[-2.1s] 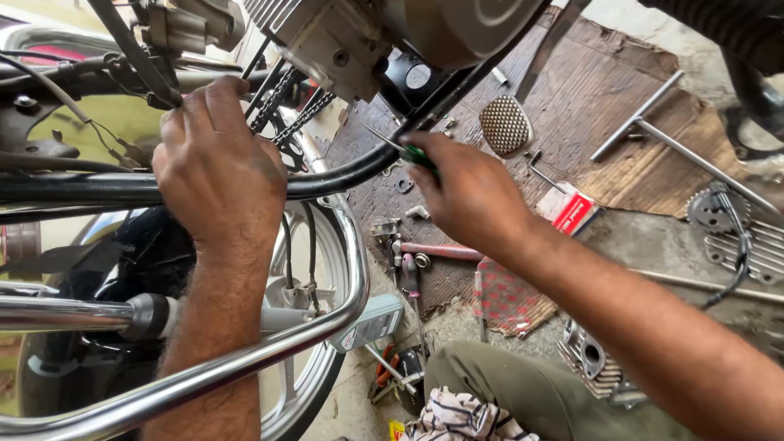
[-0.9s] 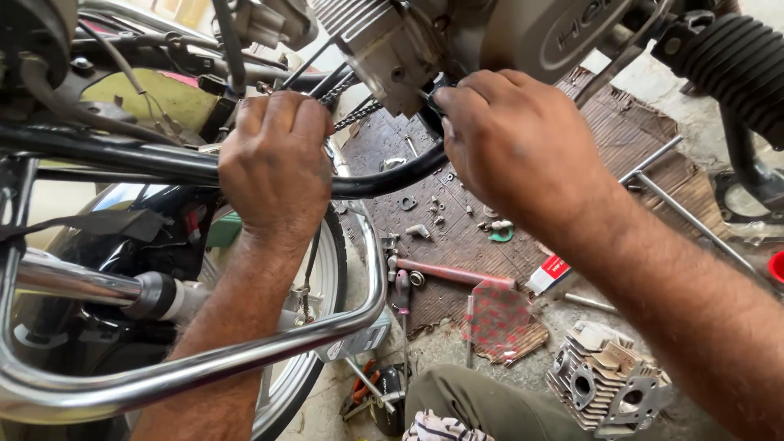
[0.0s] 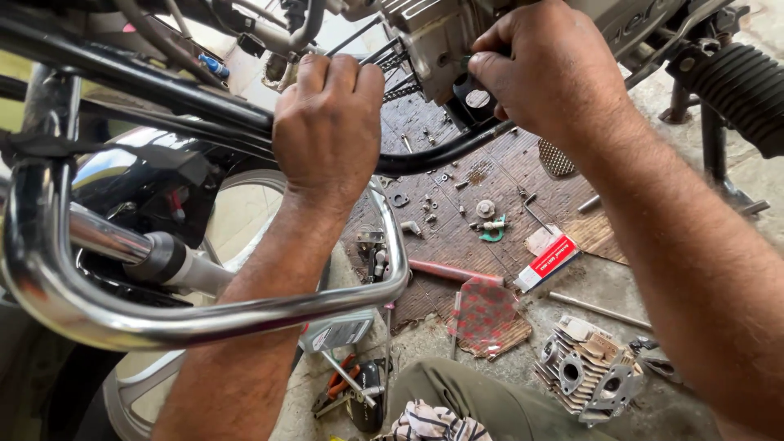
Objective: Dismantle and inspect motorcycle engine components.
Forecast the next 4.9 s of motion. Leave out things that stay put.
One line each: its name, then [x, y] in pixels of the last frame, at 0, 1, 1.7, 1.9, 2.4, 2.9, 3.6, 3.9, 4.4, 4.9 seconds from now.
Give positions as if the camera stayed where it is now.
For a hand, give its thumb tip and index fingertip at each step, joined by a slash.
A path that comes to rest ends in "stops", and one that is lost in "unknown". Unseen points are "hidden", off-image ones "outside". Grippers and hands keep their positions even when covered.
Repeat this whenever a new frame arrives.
green-handled screwdriver: hidden hidden hidden hidden hidden [489, 92] [504, 106] [505, 107] [504, 107] [490, 89]
left hand: [362, 78]/[363, 86] [359, 73]/[354, 88] [358, 71]/[350, 83] [356, 72]/[352, 83] [358, 62]/[347, 78] [361, 70]/[354, 77] [336, 87]/[347, 92] [350, 90]/[354, 96] [366, 82]/[361, 97] [357, 74]/[349, 95]
right hand: [475, 64]/[482, 60] [455, 71]/[469, 77] [476, 87]/[467, 82] [460, 72]/[470, 71] [464, 96]/[480, 93] [478, 108]/[497, 84] [491, 120]/[514, 96] [494, 125]/[517, 102] [492, 123]/[513, 98] [479, 103]/[493, 70]

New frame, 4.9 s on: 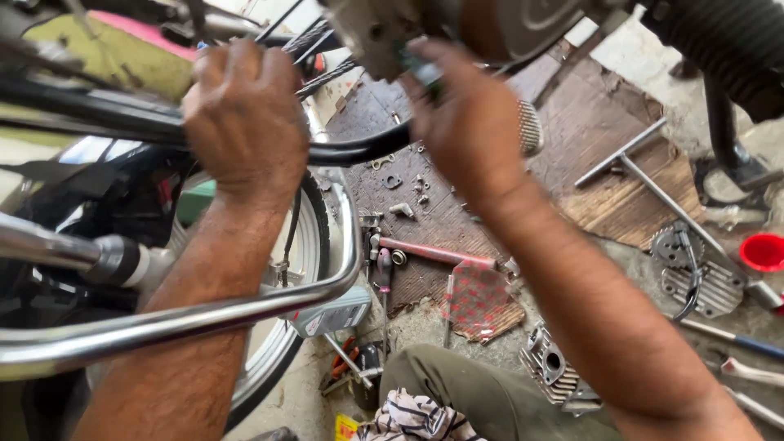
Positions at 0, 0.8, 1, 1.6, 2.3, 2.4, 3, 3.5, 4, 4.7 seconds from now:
green-handled screwdriver: [418, 66] [393, 65] hidden hidden hidden hidden hidden hidden hidden hidden
engine timing chain: [312, 61] [273, 36] [283, 45] [299, 45] [293, 44] [286, 53] [284, 49] [301, 36] [296, 35] [305, 41]
left hand: [277, 59]/[273, 82] [283, 57]/[274, 76] [290, 63]/[275, 83] [316, 93]/[293, 99] [335, 96]/[282, 51] [323, 87]/[276, 62] [347, 96]/[256, 48] [367, 97]/[272, 33] [377, 99]/[287, 23] [386, 100]/[289, 37]
right hand: [408, 83]/[418, 44] [397, 83]/[402, 42] [399, 70]/[414, 61] [407, 74]/[421, 65] [400, 76]/[407, 53] [403, 75]/[416, 54] [419, 85]/[409, 54] [423, 95]/[420, 63] [426, 120]/[418, 61] [430, 121]/[438, 90]

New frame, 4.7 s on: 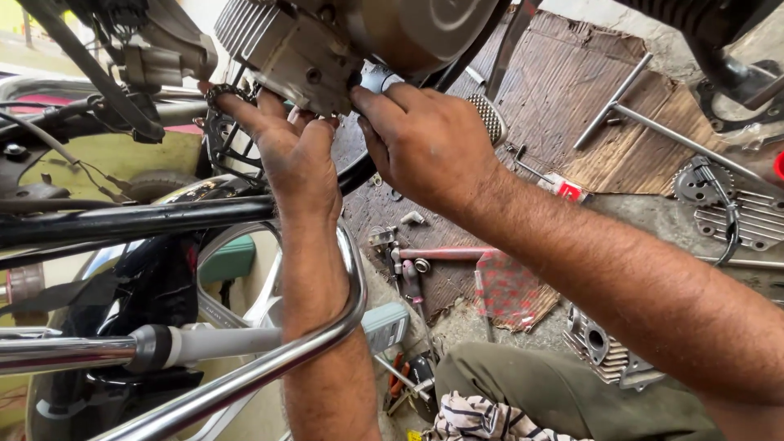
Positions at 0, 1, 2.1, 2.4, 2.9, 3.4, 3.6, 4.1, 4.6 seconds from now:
engine timing chain: [229, 91] [228, 87] [224, 77] [217, 78] [222, 80] [219, 74] [222, 78] [222, 66] [216, 71]
left hand: [323, 119]/[218, 92] [326, 127]/[219, 89] [314, 110]/[210, 80] [312, 115]/[203, 82] [319, 98]/[202, 75] [312, 115]/[205, 78] [316, 118]/[203, 84] [320, 96]/[199, 68] [317, 118]/[199, 76]
right hand: [364, 126]/[360, 93] [363, 120]/[350, 85] [365, 116]/[334, 69] [352, 108]/[334, 73] [345, 134]/[334, 80] [353, 113]/[336, 73] [372, 113]/[338, 64] [362, 103]/[347, 73] [353, 107]/[335, 72]

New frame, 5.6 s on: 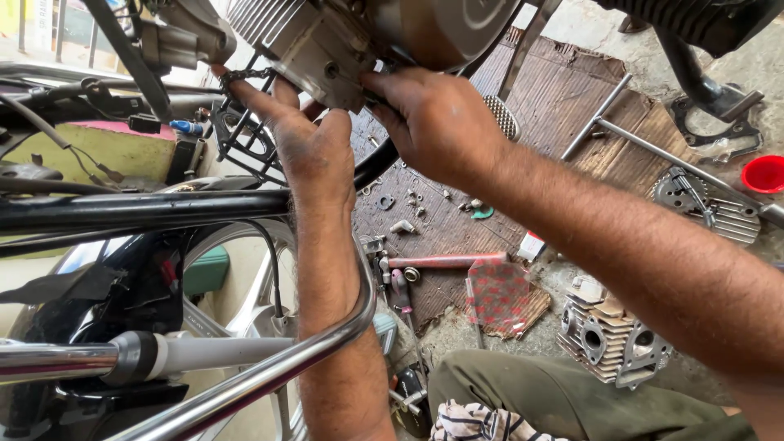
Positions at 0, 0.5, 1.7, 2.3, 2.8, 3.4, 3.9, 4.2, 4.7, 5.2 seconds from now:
green-handled screwdriver: [374, 96] [400, 100] hidden [390, 91] [382, 88] [372, 83] [379, 90] [379, 85] [470, 215] [490, 256]
engine timing chain: [246, 74] [251, 75] [254, 74] [255, 77] [258, 77] [264, 79] [265, 76] [259, 69] hidden hidden
left hand: [340, 124]/[221, 77] [341, 119]/[224, 71] [353, 110]/[245, 82] [340, 115]/[234, 85] [344, 116]/[238, 82] [347, 121]/[250, 83] [352, 119]/[252, 73] [345, 113]/[248, 71] [340, 124]/[268, 70] [350, 108]/[341, 122]
right hand: [380, 112]/[370, 78] [404, 113]/[412, 89] [353, 81]/[366, 87] [376, 105]/[386, 77] [380, 104]/[370, 73] [357, 95]/[365, 63] [371, 106]/[375, 69] [373, 103]/[371, 63] [477, 221]/[468, 207] [506, 251]/[506, 247]

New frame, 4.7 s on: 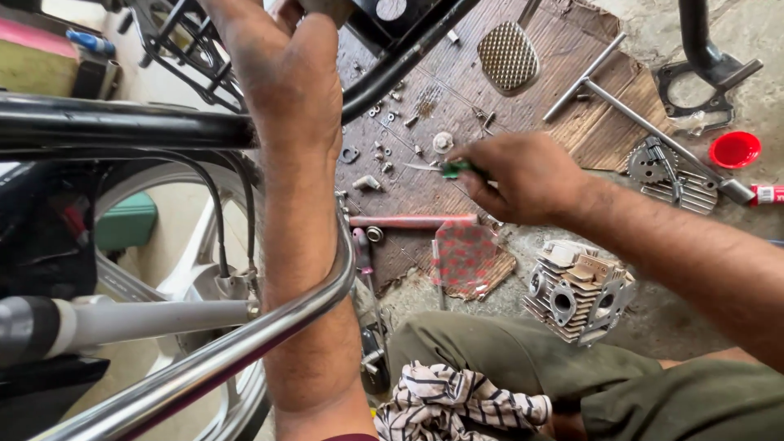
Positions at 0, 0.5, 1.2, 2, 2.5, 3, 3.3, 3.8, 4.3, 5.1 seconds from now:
green-handled screwdriver: [451, 169] [458, 215] [472, 203] stops
small metal bolt: hidden hidden hidden hidden [417, 124] outside outside outside hidden hidden
left hand: [319, 33]/outside [334, 10]/[321, 30] [319, 26]/outside [321, 24]/outside [297, 8]/outside outside outside outside outside outside
right hand: [465, 175]/[455, 160] [479, 211]/[479, 207] [438, 104]/[435, 101] [406, 101]/[400, 91] [410, 125]/[407, 104] [327, 0]/outside outside [324, 5]/outside outside outside

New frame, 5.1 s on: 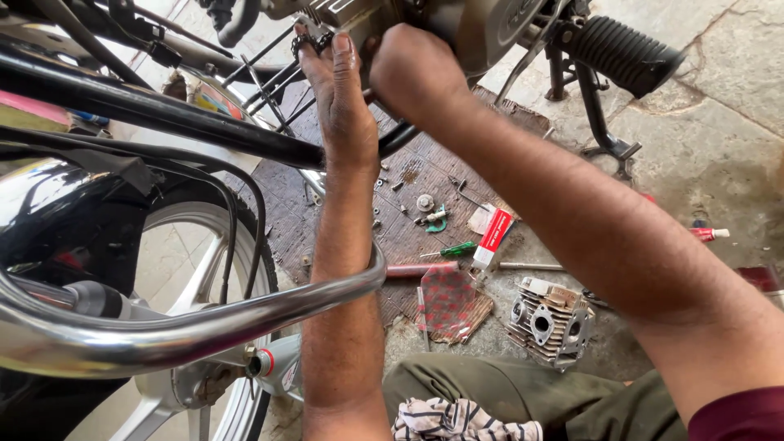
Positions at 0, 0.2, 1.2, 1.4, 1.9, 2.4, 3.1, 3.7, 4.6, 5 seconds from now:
engine timing chain: [312, 39] [312, 45] [305, 51] [308, 49] [309, 69] hidden hidden hidden hidden hidden
blue-handled T socket wrench: [535, 266] [535, 266] [535, 266] [535, 266] [535, 266] [535, 266] [535, 266] [539, 207] [438, 327] [544, 285]
left hand: [345, 45]/[302, 46] [334, 47]/[328, 42] [306, 62]/[293, 65] [302, 66]/[290, 67] [281, 97]/[290, 84] [364, 269]/[359, 239] [469, 218]/[462, 207] [528, 240]/[505, 208] [449, 323]/[442, 307] [540, 234]/[557, 201]
right hand: [380, 55]/[392, 68] [379, 59]/[400, 69] [387, 59]/[397, 60] [387, 53]/[393, 69] [557, 209]/[581, 215] [473, 156]/[486, 158] [432, 119]/[434, 116] [595, 229]/[584, 224] outside [609, 378]/[623, 300]

